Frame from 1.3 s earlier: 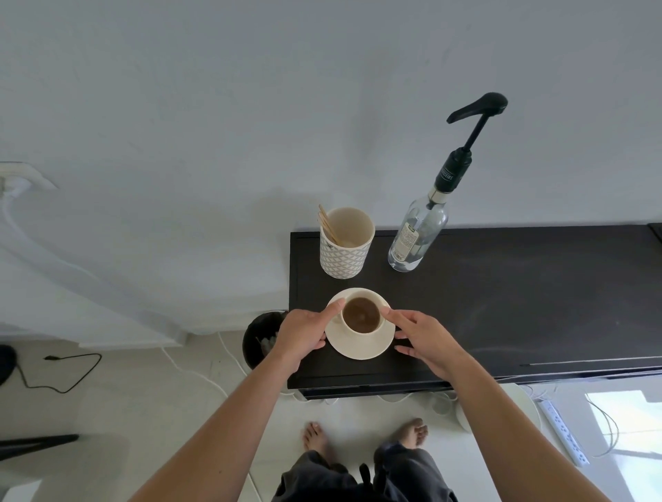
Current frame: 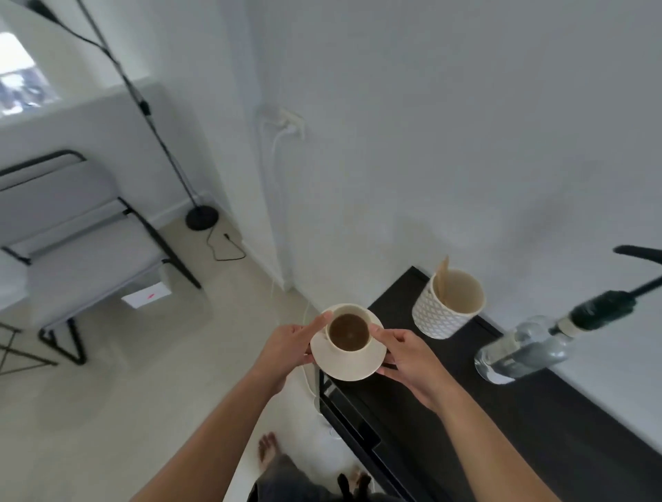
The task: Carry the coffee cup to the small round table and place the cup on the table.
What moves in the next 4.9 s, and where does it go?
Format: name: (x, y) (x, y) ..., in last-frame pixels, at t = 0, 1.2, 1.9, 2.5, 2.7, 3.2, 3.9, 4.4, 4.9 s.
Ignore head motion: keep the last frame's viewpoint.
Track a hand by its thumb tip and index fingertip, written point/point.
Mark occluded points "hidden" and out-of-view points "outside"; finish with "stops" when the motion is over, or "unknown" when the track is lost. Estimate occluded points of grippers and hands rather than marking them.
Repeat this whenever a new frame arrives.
white coffee cup with saucer: (349, 340) (41, 365) outside outside outside outside outside outside outside
left hand: (330, 313)/(325, 341) outside/(29, 384) outside outside outside outside outside outside outside
right hand: (371, 326)/(377, 334) (55, 335)/(84, 344) outside outside outside outside outside outside outside

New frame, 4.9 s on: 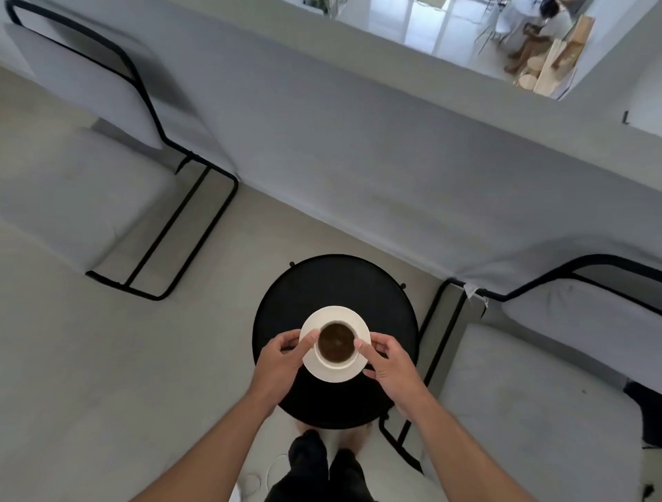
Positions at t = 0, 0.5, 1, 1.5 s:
right hand: (356, 339)/(364, 336) (345, 332)/(354, 330) (344, 333)/(348, 332) (348, 330)/(362, 327)

